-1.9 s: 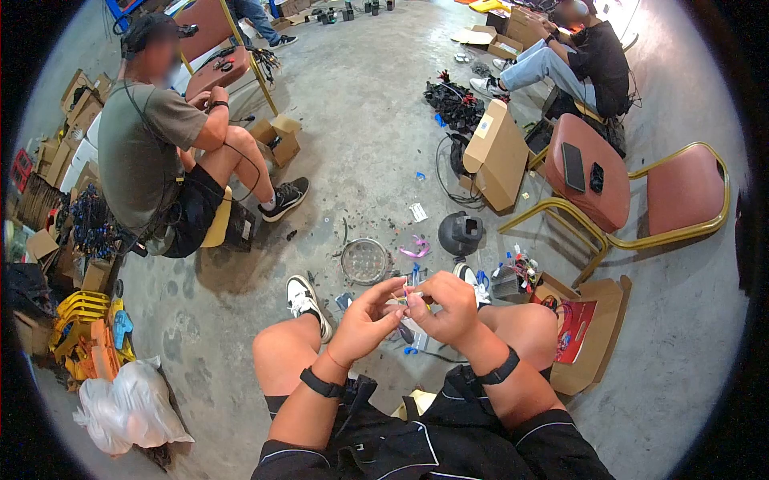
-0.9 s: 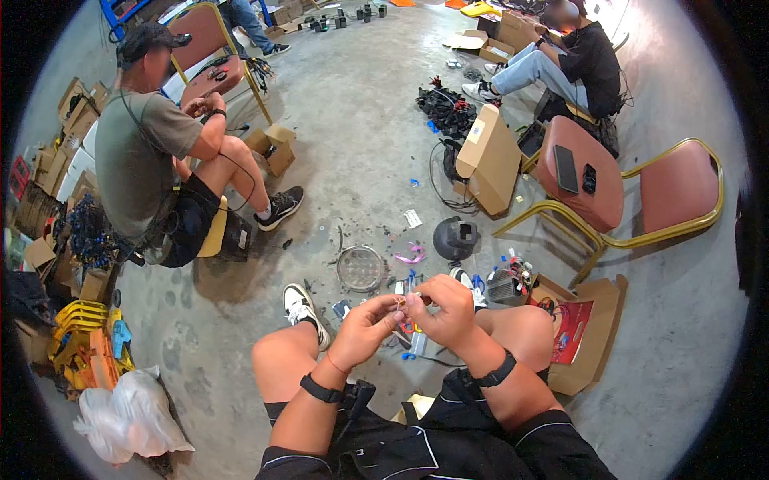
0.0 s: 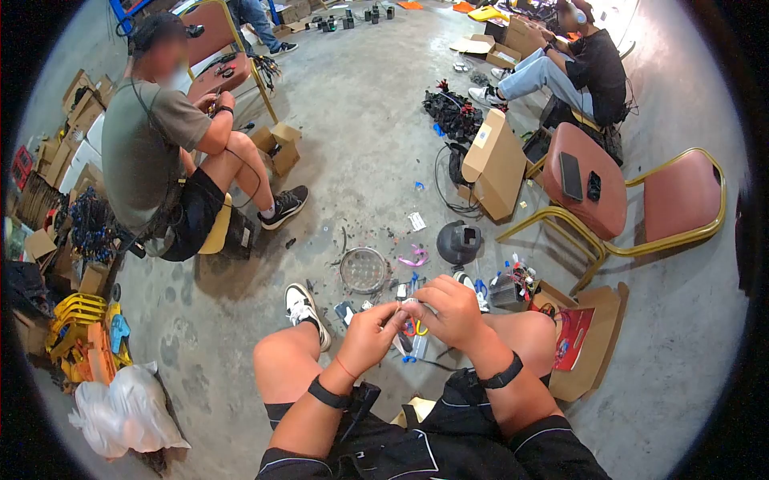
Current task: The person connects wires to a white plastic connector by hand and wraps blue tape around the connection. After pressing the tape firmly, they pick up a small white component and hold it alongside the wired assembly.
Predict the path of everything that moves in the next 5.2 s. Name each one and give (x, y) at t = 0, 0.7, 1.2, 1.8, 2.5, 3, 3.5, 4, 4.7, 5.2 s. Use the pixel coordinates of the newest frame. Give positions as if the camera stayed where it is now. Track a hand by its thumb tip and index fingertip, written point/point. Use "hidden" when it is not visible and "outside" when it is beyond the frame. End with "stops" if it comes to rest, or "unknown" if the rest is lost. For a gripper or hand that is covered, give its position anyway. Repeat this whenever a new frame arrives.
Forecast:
white plastic connector with wires: (402, 307) (397, 302) (394, 309) (393, 301) (391, 305) (388, 304) (393, 297) (390, 305) (407, 297) (383, 317)
left hand: (403, 315)/(405, 309) (402, 314)/(410, 314) (403, 321)/(409, 322) (397, 312)/(411, 310) (396, 313)/(408, 309) (392, 319)/(408, 315) (401, 313)/(409, 318) (399, 312)/(410, 315) (401, 311)/(410, 318) (395, 312)/(406, 324)
right hand: (407, 308)/(419, 299) (404, 311)/(404, 301) (404, 314)/(402, 305) (401, 310)/(402, 302) (401, 310)/(401, 301) (400, 310)/(400, 300) (402, 305)/(404, 299) (398, 309)/(399, 291) (399, 308)/(398, 293) (400, 317)/(394, 299)

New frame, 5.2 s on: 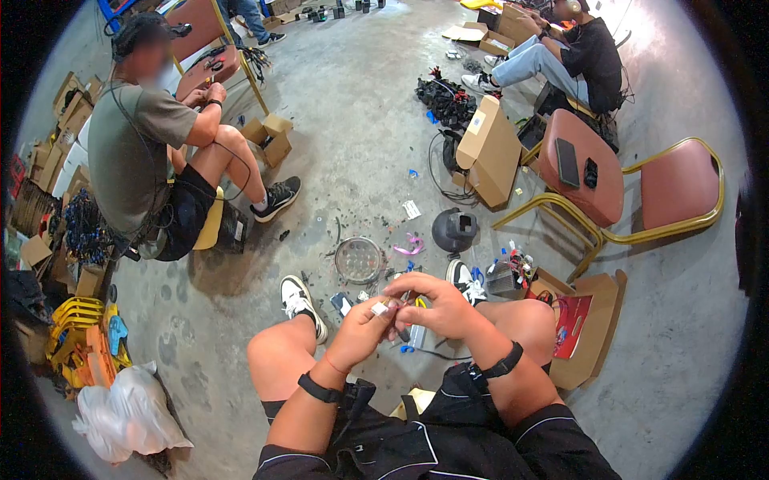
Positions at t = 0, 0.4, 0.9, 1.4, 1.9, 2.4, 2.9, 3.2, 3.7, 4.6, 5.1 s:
white plastic connector with wires: (380, 308) (377, 302) (381, 296) (400, 296) (405, 293) (408, 291) (406, 292) (394, 283) (393, 283) stops
left hand: (392, 303)/(403, 316) (392, 305)/(397, 324) (387, 305)/(402, 320) (395, 307)/(399, 305) (392, 304)/(392, 297) (393, 305)/(391, 298) (391, 306)/(390, 300) (388, 303)/(387, 296) (385, 299)/(381, 293) stops

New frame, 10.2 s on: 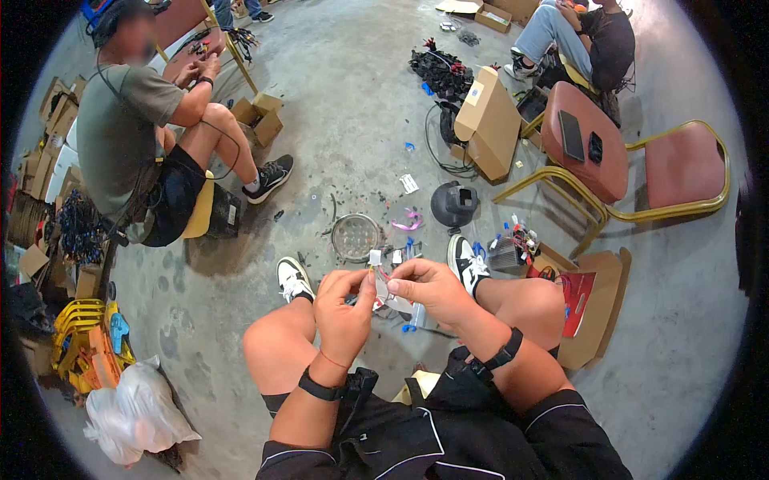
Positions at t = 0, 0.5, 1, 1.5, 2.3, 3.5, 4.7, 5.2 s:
white plastic connector with wires: (375, 258) (372, 251) (377, 254) (336, 246) (310, 264) (299, 267) (348, 255) (350, 247)
strip of blue tape: (410, 244) (410, 244) (410, 244) (410, 244) (410, 244) (408, 239) (371, 265) (365, 256)
left hand: (371, 277)/(369, 273) (369, 271)/(367, 265) (371, 272)/(367, 266) (338, 268)/(334, 263) (312, 275)/(311, 269) (308, 270)/(304, 275) (347, 275)/(353, 270) (346, 263)/(357, 261)
right hand: (391, 283)/(388, 281) (385, 279)/(381, 276) (385, 283)/(383, 280) (410, 217)/(407, 223) (402, 267)/(405, 270) (405, 244)/(413, 239) (376, 273)/(376, 258) (396, 258)/(389, 253)

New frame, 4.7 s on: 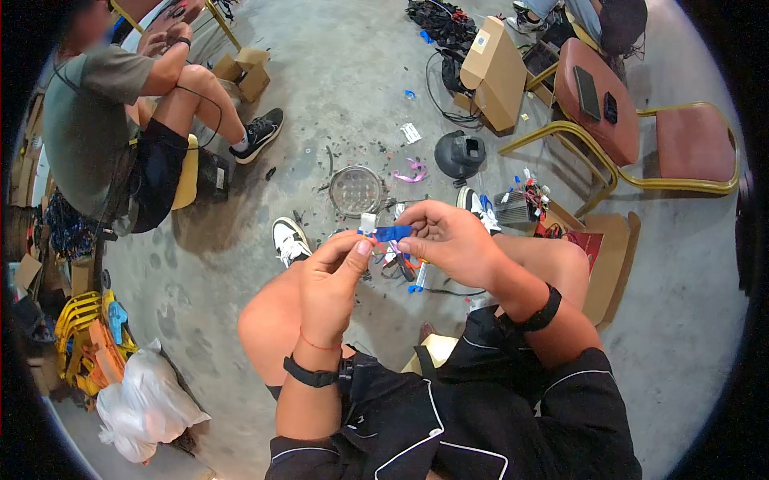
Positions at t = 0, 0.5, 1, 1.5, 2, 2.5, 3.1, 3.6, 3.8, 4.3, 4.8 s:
white plastic connector with wires: (368, 223) (368, 213) (371, 214) (376, 214) (387, 220) (382, 215) (394, 214) (399, 214) (400, 216) stops
strip of blue tape: (393, 233) (387, 222) (394, 221) (395, 219) (406, 224) (410, 224) (399, 233) stops
left hand: (368, 247)/(374, 241) (365, 233)/(377, 229) (376, 238)/(388, 230) (377, 237)/(391, 232) (388, 241)/(393, 234) (384, 236)/(389, 229) (396, 242)/(393, 225) (398, 243)/(395, 227) (399, 244)/(396, 228) (400, 247)/(398, 231) (394, 243)/(400, 237)
right hand: (401, 243)/(398, 224) (422, 223)/(412, 217) (405, 236)/(400, 221) (406, 234)/(405, 222) (412, 231)/(410, 222) (421, 220)/(415, 224) (408, 238)/(401, 233) (406, 235)/(407, 233) stops

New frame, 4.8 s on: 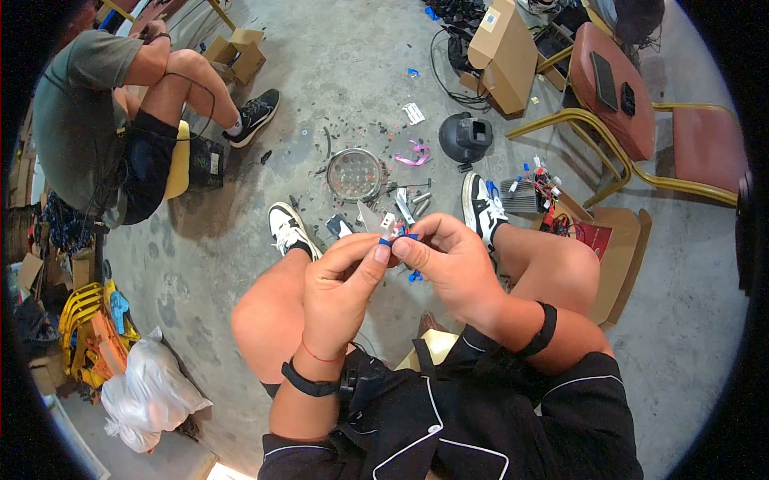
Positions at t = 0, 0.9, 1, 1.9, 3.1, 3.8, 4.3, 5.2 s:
white plastic connector with wires: (388, 223) (409, 241) (409, 243) (411, 228) (420, 253) (392, 247) (385, 252) (411, 243)
strip of blue tape: (396, 240) (394, 248) (394, 250) (399, 243) (400, 262) (397, 249) stops
left hand: (385, 250)/(392, 242) (394, 259)/(395, 248) (395, 260)/(397, 248) (391, 257)/(388, 245) (386, 266)/(382, 258) (387, 278)/(394, 258) (390, 269)/(379, 258) (374, 257)/(380, 246)
right hand: (397, 241)/(402, 237) (410, 257)/(403, 235) (412, 253)/(406, 234) (403, 247)/(406, 238) (404, 256)/(404, 282) (408, 254)/(404, 240) (408, 261)/(405, 251) (421, 277)/(401, 266)

